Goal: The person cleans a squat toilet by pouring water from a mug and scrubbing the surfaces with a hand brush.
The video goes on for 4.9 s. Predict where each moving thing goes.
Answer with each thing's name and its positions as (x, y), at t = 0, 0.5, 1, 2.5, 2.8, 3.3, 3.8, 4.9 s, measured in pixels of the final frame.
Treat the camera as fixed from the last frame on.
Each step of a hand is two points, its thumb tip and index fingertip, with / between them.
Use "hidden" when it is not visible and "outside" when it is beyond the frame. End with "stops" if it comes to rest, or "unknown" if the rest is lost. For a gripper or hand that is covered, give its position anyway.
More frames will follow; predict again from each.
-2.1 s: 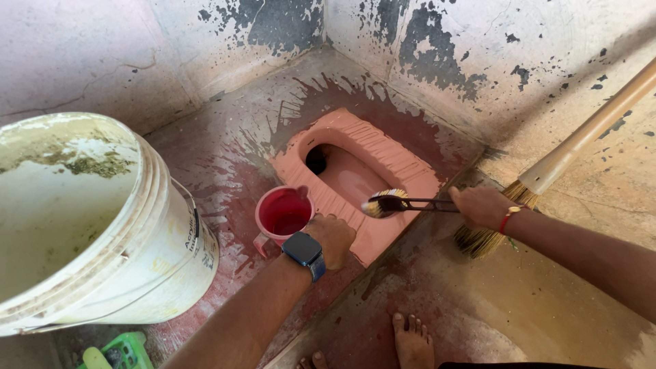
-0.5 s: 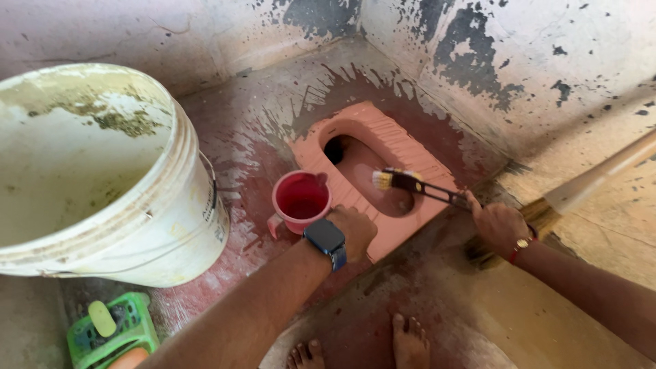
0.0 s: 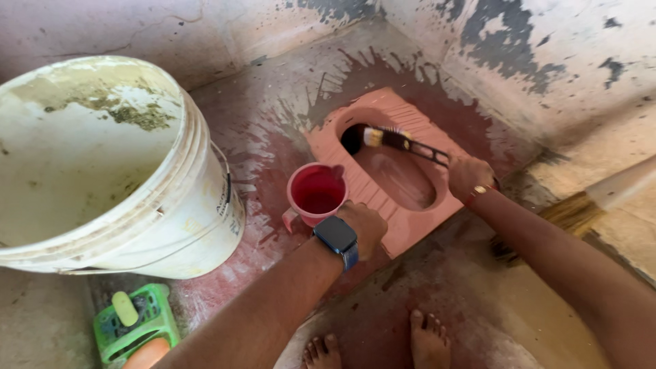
dark-handled toilet brush with yellow and white bristles: (412, 146) (426, 182) (430, 176) (433, 180) (428, 177) (429, 164) (414, 156) (421, 185)
left hand: (361, 243)/(363, 235) (370, 266)/(370, 249) (466, 274)/(474, 228) (373, 235)/(371, 223) (364, 242)/(362, 231) (365, 233)/(368, 223) (365, 226)/(363, 194) (461, 313)/(475, 286)
right hand: (459, 169)/(452, 148) (484, 204)/(469, 179) (469, 196)/(472, 190) (498, 209)/(481, 184) (491, 205)/(472, 180) (485, 190)/(473, 166) (466, 182)/(457, 157) (475, 202)/(460, 183)

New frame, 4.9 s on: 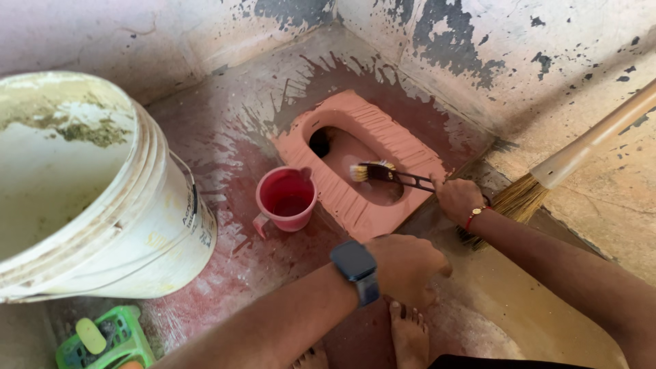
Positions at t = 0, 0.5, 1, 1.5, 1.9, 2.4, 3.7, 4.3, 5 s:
pink plastic mug: (287, 199) (287, 199) (287, 199) (287, 199) (287, 199) (287, 199) (326, 181) (367, 163) (320, 163)
dark-handled toilet brush with yellow and white bristles: (397, 176) (383, 152) (395, 141) (406, 179) (378, 127) (395, 148) (409, 200) (413, 198) (408, 191)
left hand: (433, 294)/(446, 267) (348, 196)/(347, 176) (344, 225)/(342, 219) (341, 233)/(343, 225) (343, 233)/(343, 224) (354, 241)/(353, 232) (315, 162)/(303, 175) (370, 127)/(364, 133) (311, 125)/(294, 138)
right hand: (448, 188)/(433, 171) (427, 171)/(427, 158) (442, 173)/(434, 148) (469, 201)/(450, 180) (416, 158)/(415, 134) (426, 186)/(432, 168) (436, 218)/(436, 217) (428, 212)/(440, 226) (440, 220)/(445, 204)

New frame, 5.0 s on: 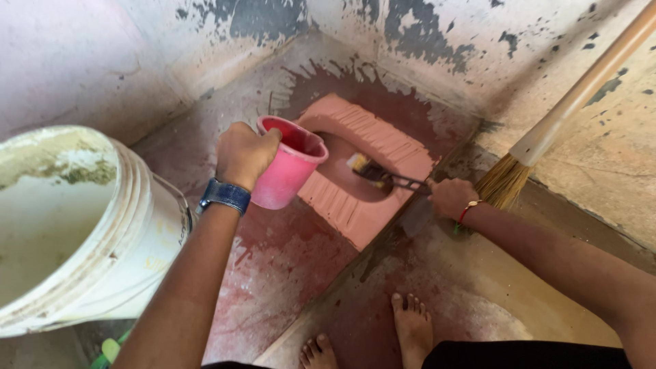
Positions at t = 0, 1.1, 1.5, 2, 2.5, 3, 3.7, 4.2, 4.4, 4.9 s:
pink plastic mug: (287, 164) (272, 166) (269, 170) (268, 169) (274, 169) (274, 172) (285, 167) (268, 173) (271, 170) (272, 169)
dark-handled toilet brush with yellow and white bristles: (394, 178) (346, 179) (386, 180) (361, 153) (384, 181) (384, 167) (374, 188) (398, 182) (367, 181) (379, 170)
left hand: (275, 130)/(263, 144) (269, 139)/(259, 146) (269, 142)/(265, 141) (266, 141)/(258, 144) (268, 132)/(264, 135) (272, 143)/(258, 150) (291, 139)/(283, 141) (263, 146)/(254, 152) (267, 145)/(253, 156) (274, 143)/(261, 154)
right hand: (427, 203)/(431, 186) (372, 200)/(379, 202) (427, 210)/(420, 187) (399, 184)/(391, 163) (421, 197)/(416, 184) (424, 182)/(413, 169) (396, 203)/(396, 200) (429, 194)/(429, 189) (401, 221)/(401, 207) (401, 207)/(404, 190)

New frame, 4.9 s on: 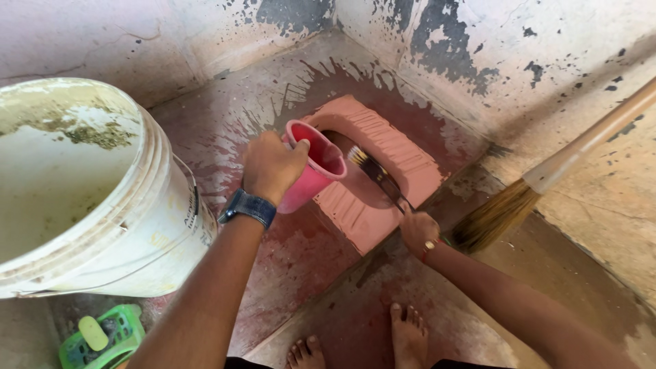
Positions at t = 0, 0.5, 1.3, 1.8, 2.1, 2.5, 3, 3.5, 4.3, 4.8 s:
pink plastic mug: (311, 167) (308, 169) (310, 172) (312, 168) (308, 172) (303, 170) (302, 169) (295, 166) (282, 175) (279, 173)
dark-handled toilet brush with yellow and white bristles: (385, 182) (396, 196) (401, 205) (384, 196) (392, 189) (393, 198) (364, 157) (376, 179) (353, 156) (361, 164)
left hand: (305, 141)/(288, 151) (302, 142)/(286, 151) (304, 145)/(286, 153) (307, 144)/(290, 147) (304, 142)/(288, 156) (297, 142)/(277, 150) (296, 142)/(273, 147) (288, 139)/(268, 147) (272, 149)/(256, 155) (269, 148)/(253, 162)
right hand: (404, 222)/(408, 205) (428, 220)/(429, 209) (434, 216)/(429, 208) (413, 223)/(412, 214) (430, 214)/(430, 202) (430, 240)/(422, 215) (387, 200)/(384, 176) (407, 224)/(404, 202) (370, 185)/(369, 164) (393, 203)/(387, 183)

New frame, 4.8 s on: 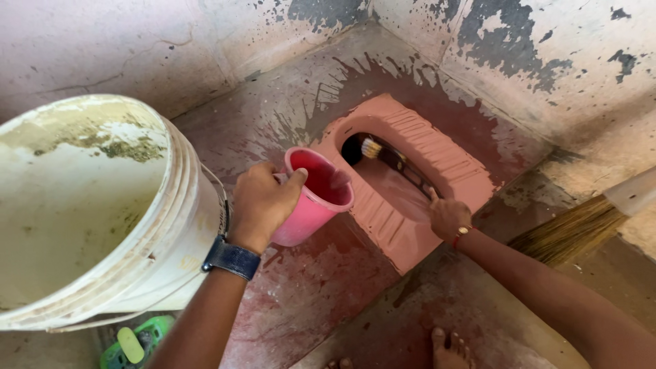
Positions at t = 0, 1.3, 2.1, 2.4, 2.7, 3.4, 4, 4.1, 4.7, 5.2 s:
pink plastic mug: (313, 198) (332, 199) (372, 194) (378, 200) (359, 202) (351, 201) (332, 200) (330, 201) (323, 201) (326, 194)
dark-handled toilet brush with yellow and white bristles: (403, 168) (403, 182) (450, 212) (430, 190) (437, 229) (450, 225) (451, 233) (425, 215) (444, 234) (439, 229)
left hand: (302, 171)/(285, 184) (318, 168)/(295, 173) (365, 162)/(342, 169) (373, 169)/(362, 163) (354, 169)/(340, 175) (347, 168)/(328, 179) (328, 169)/(310, 179) (325, 166)/(307, 175) (320, 169)/(299, 182) (319, 166)/(309, 176)
right hand: (439, 213)/(432, 190) (445, 225)/(435, 199) (498, 258)/(483, 224) (472, 220)/(464, 195) (469, 253)/(464, 244) (475, 246)/(468, 232) (480, 259)/(472, 244) (450, 244)/(445, 234) (477, 266)/(468, 248) (462, 253)/(457, 238)

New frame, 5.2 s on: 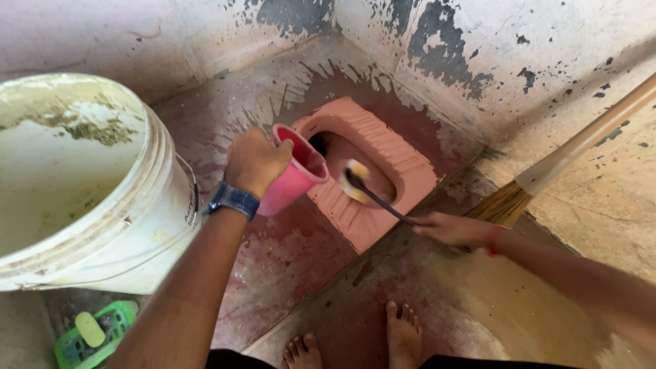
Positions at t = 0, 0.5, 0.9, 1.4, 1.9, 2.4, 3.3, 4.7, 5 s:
pink plastic mug: (292, 171) (302, 173) (301, 191) (305, 193) (339, 197) (343, 136) (117, 166) (162, 218) (176, 196)
dark-handled toilet brush with yellow and white bristles: (391, 210) (372, 203) (396, 218) (410, 220) (408, 218) (423, 218) (384, 155) (273, 60) (303, 106)
left hand: (286, 145)/(277, 155) (301, 147)/(287, 154) (323, 167)/(305, 170) (303, 154)/(286, 167) (363, 163)/(343, 154) (339, 94)/(334, 104) (78, 120)/(81, 145) (154, 188)/(150, 198) (142, 173)/(136, 180)
right hand: (409, 228)/(406, 218) (386, 223)/(384, 208) (414, 240)/(408, 224) (430, 241)/(423, 225) (422, 241)/(419, 226) (443, 241)/(437, 226) (320, 180)/(317, 166) (275, 137)/(277, 128) (350, 142)/(349, 134)

